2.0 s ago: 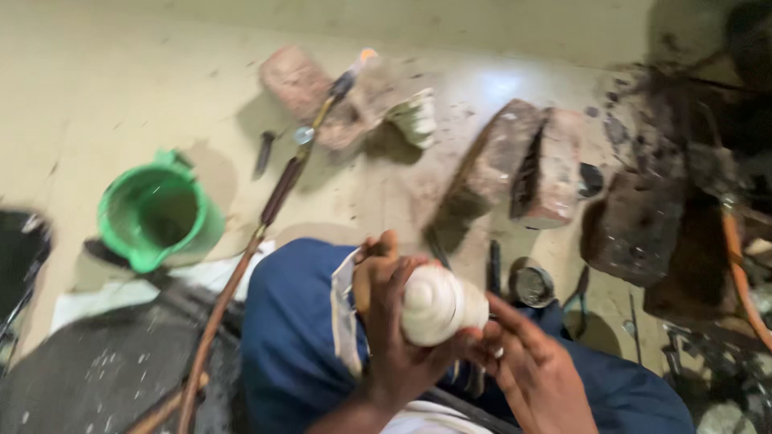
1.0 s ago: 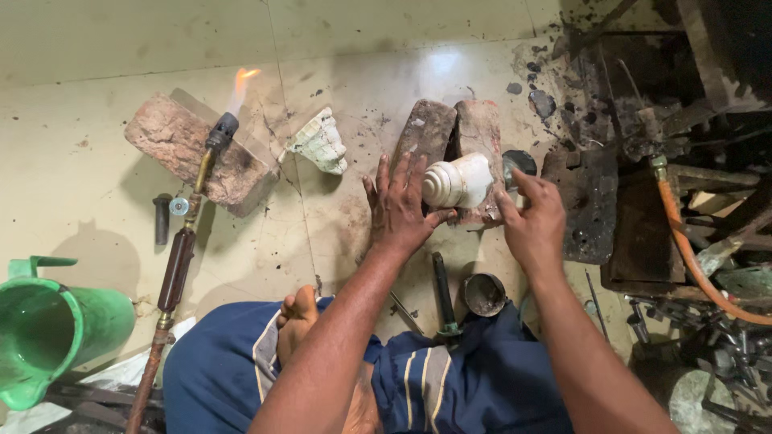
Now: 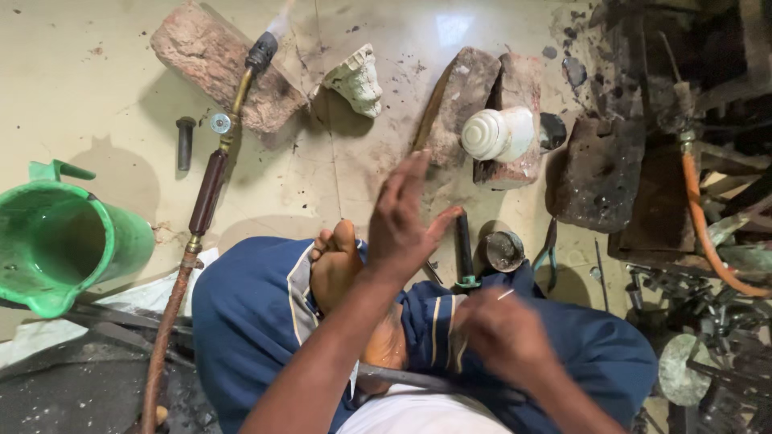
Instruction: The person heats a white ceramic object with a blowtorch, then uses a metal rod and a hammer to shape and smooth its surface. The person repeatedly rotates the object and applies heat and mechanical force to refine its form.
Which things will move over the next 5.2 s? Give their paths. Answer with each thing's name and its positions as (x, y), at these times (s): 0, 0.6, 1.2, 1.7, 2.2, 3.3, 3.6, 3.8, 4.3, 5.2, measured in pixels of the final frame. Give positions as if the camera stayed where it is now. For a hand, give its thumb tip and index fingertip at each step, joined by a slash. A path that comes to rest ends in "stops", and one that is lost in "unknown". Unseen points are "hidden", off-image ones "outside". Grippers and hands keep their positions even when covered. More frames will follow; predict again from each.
small metal hammer: (428, 382) (585, 228) (589, 119) (587, 119) (594, 120) (592, 117) (595, 117) (599, 119) (602, 129) (609, 139)
left hand: (458, 211)/(423, 148) (472, 174)/(426, 107) (508, 173)/(476, 117) (507, 169)/(480, 116) stops
right hand: (462, 328)/(459, 322) (585, 261)/(584, 239) (617, 146)/(561, 120) (614, 145)/(557, 121) (613, 143)/(560, 123) (610, 130)/(558, 109) (608, 133)/(557, 110) (608, 131)/(556, 108) (604, 136)/(562, 120) (605, 146)/(568, 127)

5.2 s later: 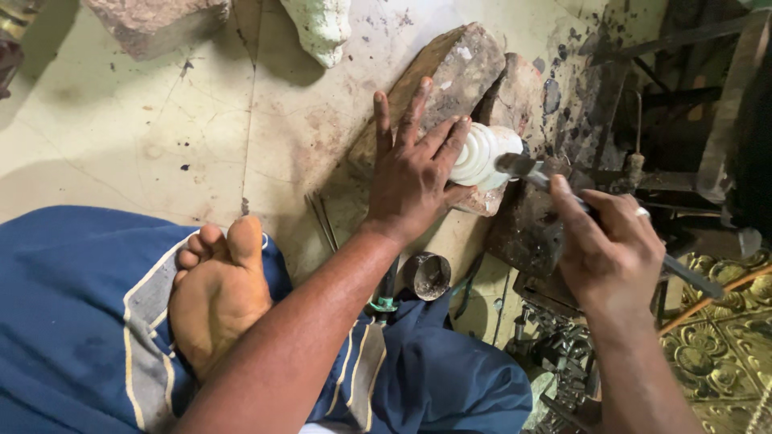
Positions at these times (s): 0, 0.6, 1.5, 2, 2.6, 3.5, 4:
small metal hammer: (603, 219) (501, 308) (511, 342) stops
gas blowtorch: (12, 27) (12, 27) outside (163, 230) (160, 208) (181, 211) (184, 214)
metal tweezers: (322, 222) (322, 222) (325, 233) (445, 280) (445, 286) (526, 203) (509, 188)
left hand: (466, 191)/(464, 120) (445, 202)/(414, 107) (33, 91)/outside (95, 327)/(76, 260) (101, 305)/(88, 249) (130, 309)/(111, 264) (136, 311)/(117, 268)
right hand: (580, 213)/(558, 181) (496, 309)/(500, 293) (324, 272)/(333, 242) (446, 311)/(453, 289) (457, 298)/(444, 291) (533, 240)/(541, 221) (517, 218)/(525, 204)

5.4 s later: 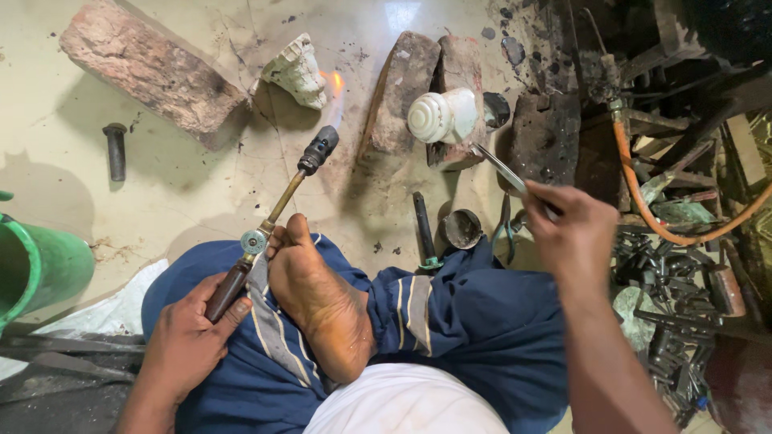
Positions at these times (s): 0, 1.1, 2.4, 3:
gas blowtorch: (263, 231) (247, 233) (264, 232) (263, 229)
metal tweezers: (503, 170) (480, 246) (471, 128) (487, 139)
right hand: (527, 198)/(530, 184) (497, 261)/(495, 259) (497, 146)/(497, 135) (517, 164)/(520, 150)

